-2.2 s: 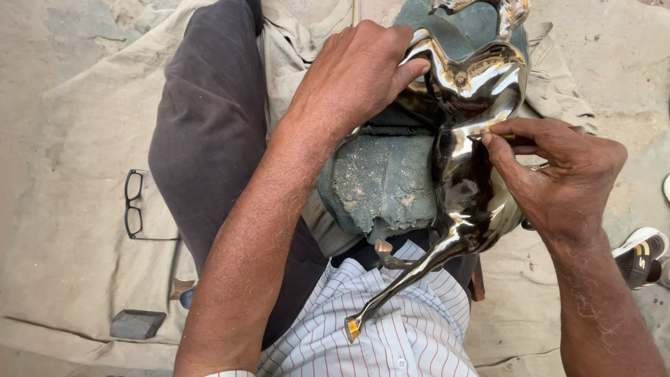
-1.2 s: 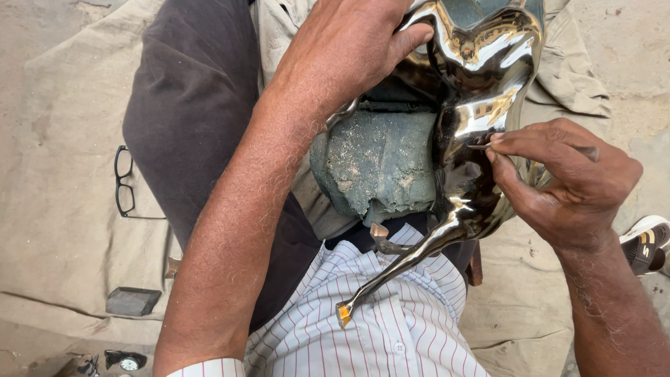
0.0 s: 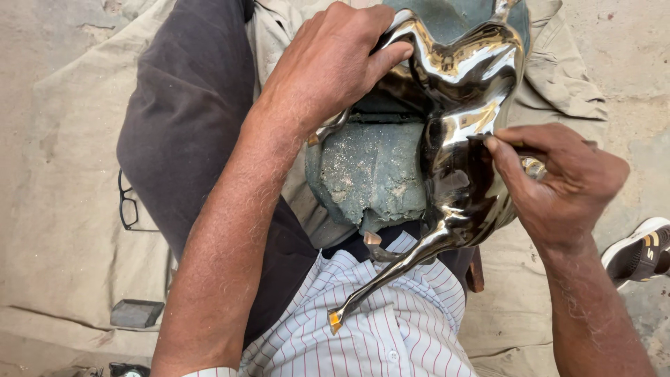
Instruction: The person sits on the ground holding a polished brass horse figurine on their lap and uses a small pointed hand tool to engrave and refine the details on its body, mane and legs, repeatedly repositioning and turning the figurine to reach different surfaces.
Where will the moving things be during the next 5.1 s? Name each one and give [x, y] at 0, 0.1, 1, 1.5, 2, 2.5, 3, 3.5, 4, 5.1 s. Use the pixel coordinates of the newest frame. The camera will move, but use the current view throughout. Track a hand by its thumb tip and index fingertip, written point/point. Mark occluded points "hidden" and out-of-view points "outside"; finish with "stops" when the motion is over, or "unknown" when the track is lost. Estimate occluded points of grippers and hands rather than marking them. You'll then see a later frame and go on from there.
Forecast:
polished brass horse figurine: [466, 141] [466, 140] [466, 135] [467, 139] [460, 138] [462, 143] [463, 142] [461, 143] [452, 144] [464, 138]
pointed engraving tool with wooden handle: [529, 142] [527, 134] [525, 158] [522, 196] [519, 219] [518, 225] [521, 223] [513, 261] [507, 254] [525, 274]
left hand: [406, 51]/[387, 34] [407, 51]/[387, 37] [410, 52]/[395, 26] [409, 50]/[391, 44] [396, 51]/[379, 42] [394, 69]/[380, 51] [392, 68]/[377, 60] [378, 80]/[359, 51] [370, 84]/[353, 59] [368, 85]/[342, 67]
right hand: [496, 143]/[505, 134] [492, 135]/[503, 125] [488, 155]/[498, 150] [485, 190]/[493, 185] [485, 210]/[497, 203] [487, 214]/[493, 210] [490, 216]/[496, 210] [490, 243]/[502, 245] [486, 237]/[500, 234] [498, 254]/[514, 252]

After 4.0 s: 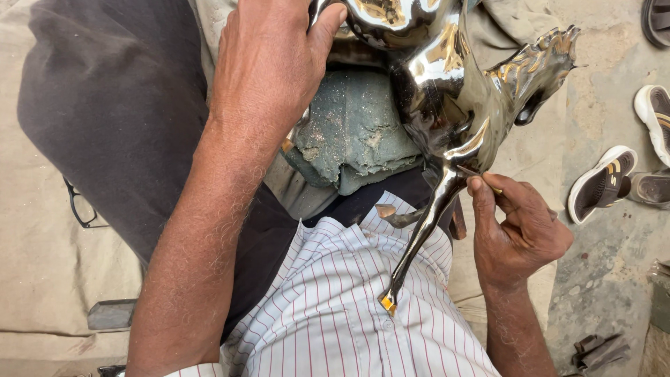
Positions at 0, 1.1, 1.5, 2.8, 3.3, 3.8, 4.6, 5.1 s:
polished brass horse figurine: [440, 80] [452, 70] [437, 71] hidden hidden [436, 92] [451, 103] [451, 98]
pointed engraving tool with wooden handle: [500, 192] [520, 209] [509, 206] hidden hidden hidden [461, 173] [476, 181]
left hand: [342, 16]/outside [341, 16]/outside [333, 22]/[300, 5] unknown
right hand: [478, 178]/[492, 173] [492, 194]/[508, 188] [484, 189]/[496, 187] unknown

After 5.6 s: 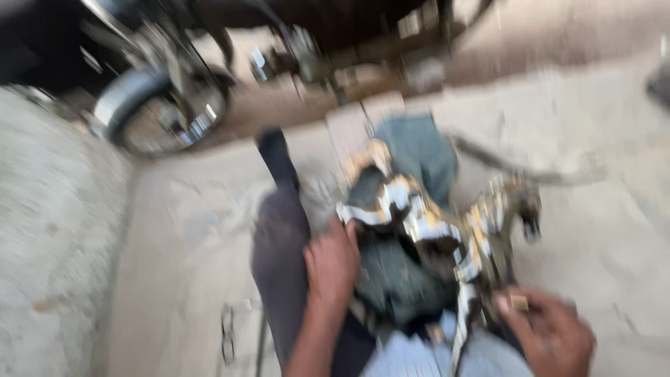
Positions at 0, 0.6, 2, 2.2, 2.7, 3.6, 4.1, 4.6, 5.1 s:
pointed engraving tool with wooden handle: [526, 305] [518, 326] [514, 332] [518, 340] [521, 290] [494, 257] [512, 279] [514, 287] [515, 307]
right hand: [508, 302]/[520, 293] [496, 321]/[506, 310] [492, 329]/[498, 321] [495, 335]/[502, 329] [495, 286]/[499, 281] [474, 264]/[471, 259] [491, 279]/[495, 273] [488, 286]/[492, 280] [494, 295]/[498, 291]

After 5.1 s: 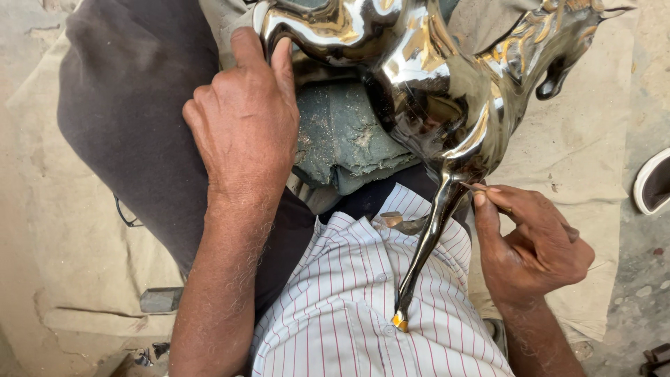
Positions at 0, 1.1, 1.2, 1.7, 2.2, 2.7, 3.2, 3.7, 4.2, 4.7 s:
polished brass horse figurine: [421, 84] [427, 85] [426, 84] [425, 87] [427, 90] [430, 88] [429, 86] [431, 88] [400, 28] [392, 17]
pointed engraving tool with wooden handle: [511, 210] [514, 228] [507, 232] [500, 240] [497, 247] [491, 254] [495, 258] [475, 243] [580, 96] [574, 74]
left hand: [286, 48]/[252, 51] [283, 47]/[249, 48] [283, 47]/[250, 49] [281, 50]/[248, 53] [284, 49]/[251, 53] [285, 50]/[253, 51] [285, 51]/[254, 58] [275, 62]/[259, 70] [328, 172]/[340, 173] [214, 18]/[206, 30]
right hand: [484, 189]/[496, 187] [491, 215]/[500, 207] [482, 220]/[493, 214] [471, 230]/[481, 223] [466, 238]/[477, 232] [462, 244]/[474, 239] [466, 246]/[480, 236] [441, 242]/[462, 238] [548, 94]/[554, 102] [542, 57]/[555, 61]

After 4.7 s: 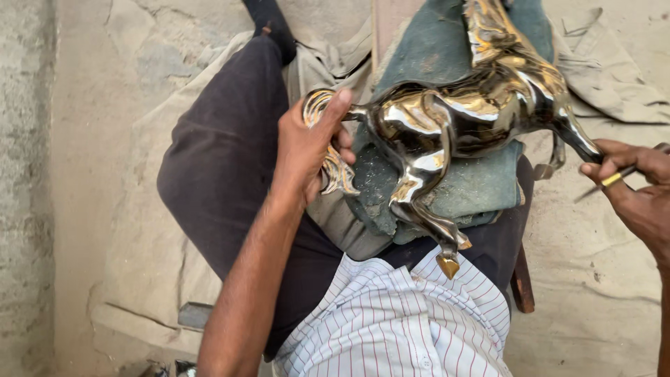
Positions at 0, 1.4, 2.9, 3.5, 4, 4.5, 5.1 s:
polished brass horse figurine: [471, 113] [466, 135] stops
pointed engraving tool with wooden handle: [620, 176] [522, 194] [528, 200] [535, 243] [545, 226] [520, 190] [519, 188]
left hand: [350, 100]/[336, 105] [371, 225]/[366, 226] [373, 223]/[365, 228] [371, 221]/[363, 225] stops
right hand: [590, 158]/[602, 163] [494, 180]/[505, 169] [499, 207]/[505, 200] [495, 237]/[504, 229] [507, 214]/[509, 209] [494, 178]/[504, 167] [493, 175]/[502, 166]

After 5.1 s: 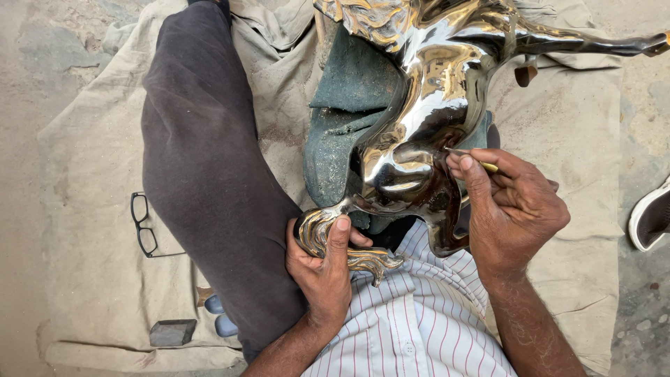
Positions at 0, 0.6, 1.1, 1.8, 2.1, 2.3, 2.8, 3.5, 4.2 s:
pointed engraving tool with wooden handle: [496, 170] [493, 172] [495, 166] [505, 190] [513, 209] [516, 231] [494, 224] [463, 216] [462, 216]
left hand: [342, 220]/[337, 223] [343, 219]/[338, 223] [343, 219]/[337, 224] [343, 220]/[338, 224] [344, 220]/[337, 224] [345, 221]/[338, 225] [323, 172]/[309, 168] [316, 137]/[298, 130] [317, 136]/[300, 131]
right hand: [467, 158]/[476, 147] [464, 161]/[472, 153] [465, 167]/[472, 158] [470, 195]/[474, 181] [475, 212]/[484, 200] [475, 224]/[480, 217] [467, 224]/[474, 212] [434, 209]/[442, 197] [427, 214]/[434, 203]

